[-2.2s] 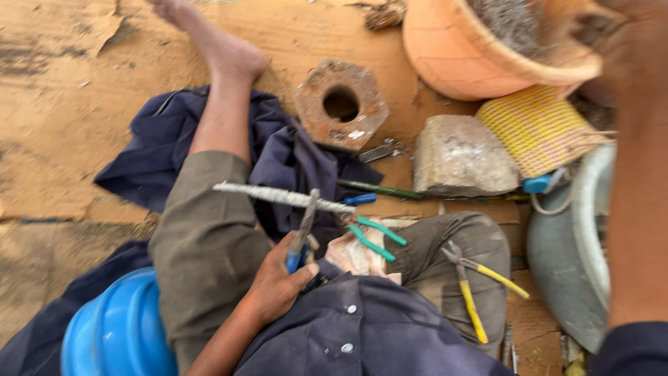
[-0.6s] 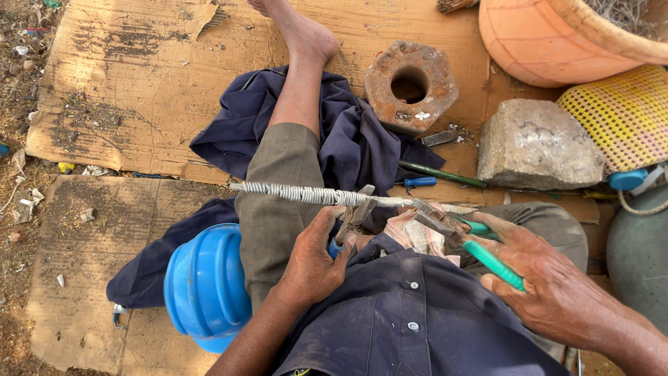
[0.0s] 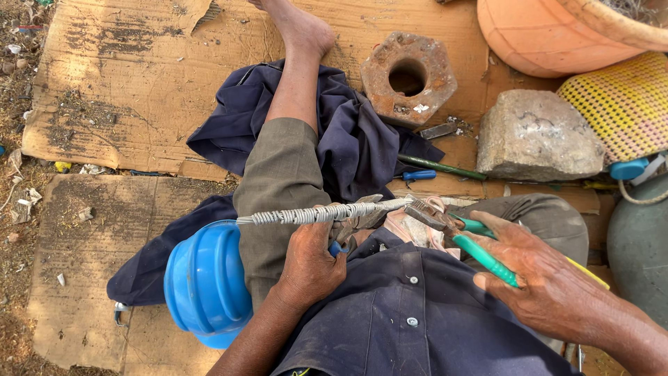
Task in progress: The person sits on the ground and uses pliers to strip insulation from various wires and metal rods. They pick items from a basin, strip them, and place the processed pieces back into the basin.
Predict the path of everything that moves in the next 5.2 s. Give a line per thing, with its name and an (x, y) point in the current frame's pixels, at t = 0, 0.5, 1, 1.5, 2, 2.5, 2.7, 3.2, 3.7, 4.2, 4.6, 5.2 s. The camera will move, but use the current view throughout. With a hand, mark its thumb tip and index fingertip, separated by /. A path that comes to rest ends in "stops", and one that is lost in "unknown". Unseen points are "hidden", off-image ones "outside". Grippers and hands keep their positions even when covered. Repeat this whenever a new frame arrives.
wire-wrapped metal rod: (324, 213) (329, 208) (320, 190) (325, 195) (332, 192) (333, 192) (333, 192) (339, 189) (340, 193) (341, 190) (343, 191) (347, 194)
blue-handled pliers: (348, 229) (353, 230) (347, 221) (350, 225) (353, 226) (354, 226) (353, 227) (354, 229) (351, 234) (352, 236) (352, 238) (352, 243)
green-handled pliers: (457, 231) (455, 234) (450, 239) (452, 237) (452, 239) (454, 239) (453, 240) (451, 244) (460, 242) (456, 248) (455, 250) (460, 254)
left hand: (341, 248)/(340, 211) (349, 251)/(347, 220) (355, 241)/(355, 213) (356, 246)/(355, 218) (361, 248)/(361, 220) (362, 249)/(361, 222) (362, 250)/(362, 223) (364, 258)/(364, 235) (354, 259)/(357, 235) (356, 261)/(360, 238) (358, 265)/(362, 245) (356, 268)/(362, 241)
right hand: (480, 282)/(458, 235) (479, 276)/(460, 248) (469, 280)/(446, 245) (470, 284)/(454, 245) (469, 286)/(450, 249) (469, 283)/(453, 249) (469, 283)/(454, 247) (469, 282)/(453, 251) (478, 285)/(462, 243) (473, 287)/(458, 250) (470, 287)/(457, 253) (484, 293)/(462, 256)

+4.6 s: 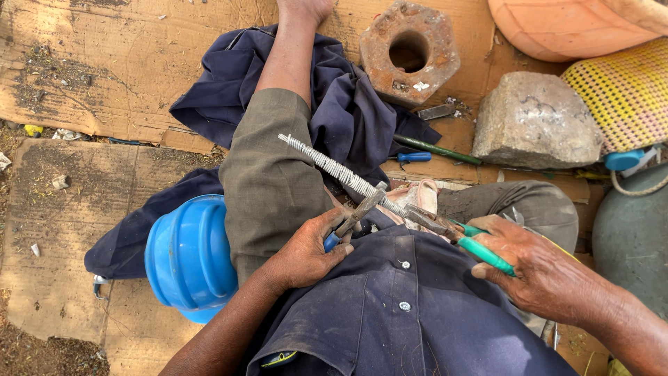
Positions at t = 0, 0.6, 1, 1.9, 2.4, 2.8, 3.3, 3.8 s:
wire-wrapped metal rod: (342, 173) (345, 177) (351, 180) (370, 116) (380, 139) (378, 140) (375, 149) (362, 135)
blue-handled pliers: (350, 221) (349, 227) (351, 228) (376, 167) (382, 189) (381, 190) (379, 192) (372, 185)
green-handled pliers: (459, 235) (462, 240) (465, 246) (492, 204) (510, 183) (505, 182) (490, 190) (466, 221)
left hand: (354, 249)/(359, 229) (352, 252)/(359, 225) (354, 253)/(362, 216) (387, 210)/(389, 191) (388, 237)/(394, 218) (389, 238)/(393, 220) (385, 236)/(384, 225) (372, 219)/(376, 201)
right hand: (467, 274)/(455, 240) (480, 280)/(459, 243) (482, 284)/(464, 250) (494, 245)/(493, 210) (540, 218)/(517, 181) (537, 214)/(509, 172) (520, 229)/(502, 194) (478, 277)/(465, 269)

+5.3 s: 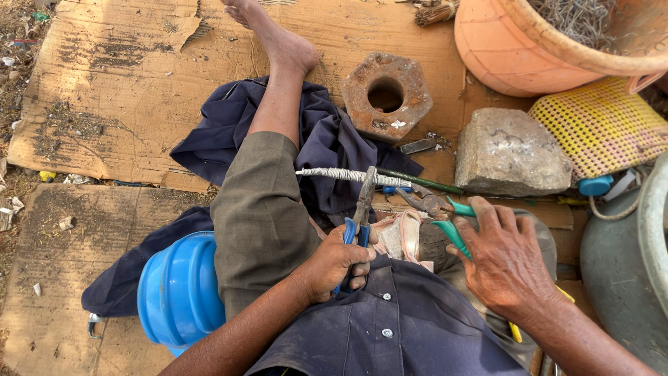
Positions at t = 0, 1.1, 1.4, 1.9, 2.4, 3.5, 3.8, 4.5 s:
wire-wrapped metal rod: (354, 175) (350, 180) (361, 160) (342, 166) (335, 165) (325, 155) (335, 169) (320, 160)
blue-handled pliers: (361, 215) (342, 226) (366, 209) (347, 200) (344, 205) (343, 192) (337, 213) (334, 199)
green-handled pliers: (447, 214) (464, 266) (451, 244) (462, 235) (425, 229) (436, 240) (457, 200) (458, 240)
left hand: (371, 255)/(375, 240) (326, 281)/(341, 259) (375, 259)/(381, 233) (338, 229)/(336, 202) (353, 247)/(352, 231) (345, 221)/(335, 203) (335, 252)/(335, 234) (330, 227)/(324, 207)
right hand: (452, 252)/(456, 218) (508, 290)/(490, 299) (457, 289)/(460, 291) (471, 281)/(475, 285) (419, 269)/(423, 272) (439, 285)/(445, 290) (457, 241)/(457, 239) (465, 284)/(474, 290)

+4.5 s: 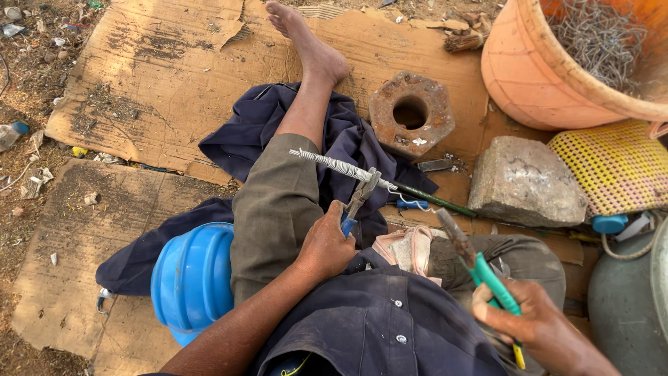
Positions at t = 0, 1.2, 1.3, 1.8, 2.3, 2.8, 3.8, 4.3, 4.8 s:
wire-wrapped metal rod: (345, 168) (334, 160) (341, 162) (355, 165) (364, 172) (363, 184) (362, 179) (360, 184) (360, 185)
blue-handled pliers: (354, 208) (348, 199) (354, 202) (369, 204) (382, 211) (384, 214) (383, 211) (388, 219) (388, 218)
green-handled pliers: (473, 261) (436, 237) (432, 230) (437, 213) (438, 205) (436, 206) (440, 212) (433, 207) (433, 209)
left hand: (347, 234)/(344, 214) (363, 232)/(358, 221) (368, 234)/(363, 224) (383, 238)/(380, 227) (400, 243)/(393, 238) (403, 242)/(401, 244) (402, 235)/(398, 237) (406, 244)/(399, 247) (406, 244)/(399, 246)
right hand: (478, 306)/(485, 313) (433, 273)/(437, 239) (428, 265)/(434, 231) (431, 250)/(441, 215) (433, 242)/(440, 202) (427, 244)/(439, 210) (437, 246)/(445, 214) (431, 244)/(439, 212) (436, 241)/(442, 213)

